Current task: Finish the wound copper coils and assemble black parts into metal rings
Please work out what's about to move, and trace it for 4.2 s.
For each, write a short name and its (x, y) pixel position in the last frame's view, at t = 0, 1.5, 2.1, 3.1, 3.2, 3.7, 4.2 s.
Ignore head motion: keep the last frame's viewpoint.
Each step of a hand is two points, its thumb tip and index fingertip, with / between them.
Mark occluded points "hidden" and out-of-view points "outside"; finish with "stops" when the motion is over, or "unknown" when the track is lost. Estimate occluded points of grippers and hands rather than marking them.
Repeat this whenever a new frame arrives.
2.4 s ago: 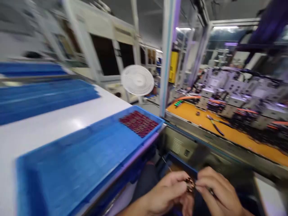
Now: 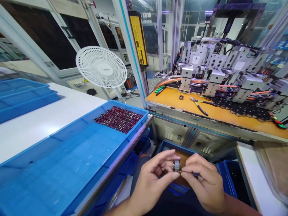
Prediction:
wound copper coil in a metal ring: (177, 166) (168, 164) (162, 159) (166, 158) (166, 159) (166, 158) (166, 164)
cutting pliers with green and black handles: (198, 105) (197, 103) (204, 113) (181, 181) (181, 182) (181, 179) (189, 183)
left hand: (177, 173)/(175, 151) (167, 172)/(172, 170) (161, 166)/(165, 163) (164, 166)/(169, 162) (164, 165)/(169, 161) (164, 166)/(169, 163) (161, 174)/(153, 165)
right hand: (183, 172)/(181, 173) (193, 114)/(194, 107) (204, 122)/(206, 111) (186, 207)/(174, 176) (186, 207)/(173, 175) (182, 201)/(177, 172) (186, 177)/(180, 203)

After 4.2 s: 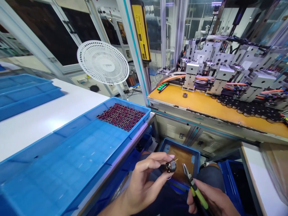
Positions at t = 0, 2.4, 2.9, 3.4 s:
wound copper coil in a metal ring: (171, 167) (106, 143) (128, 131) hidden
cutting pliers with green and black handles: (194, 187) hidden hidden (208, 103)
left hand: (165, 176)/(158, 168) (110, 145)/(110, 141) (128, 135)/(130, 129) (127, 127)/(128, 122)

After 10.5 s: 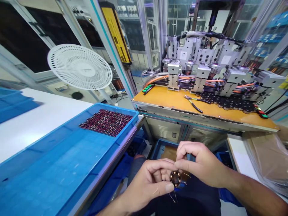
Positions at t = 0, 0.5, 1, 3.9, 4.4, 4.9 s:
wound copper coil in a metal ring: (176, 178) (174, 182) (171, 185) hidden hidden (149, 167)
left hand: (174, 191)/(179, 171) (173, 194)/(177, 176) (172, 206)/(177, 174) unknown
right hand: (173, 164)/(178, 169) (179, 176)/(181, 184) (177, 183)/(179, 192) unknown

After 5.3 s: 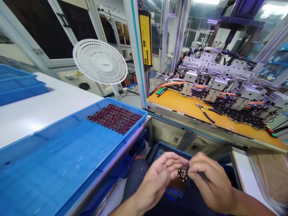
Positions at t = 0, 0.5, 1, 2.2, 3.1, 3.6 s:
wound copper coil in a metal ring: (183, 175) (186, 170) (183, 168) (190, 171) (183, 177) (170, 161)
left hand: (169, 173)/(180, 164) (188, 183)/(181, 177) (184, 178)/(181, 171) (189, 179)/(192, 168) (179, 186)/(191, 185) (167, 167)/(174, 165)
right hand: (192, 172)/(190, 179) (198, 167)/(198, 174) (188, 175)/(190, 180) (196, 176)/(194, 178) (192, 162)/(195, 175) (200, 119)/(203, 114)

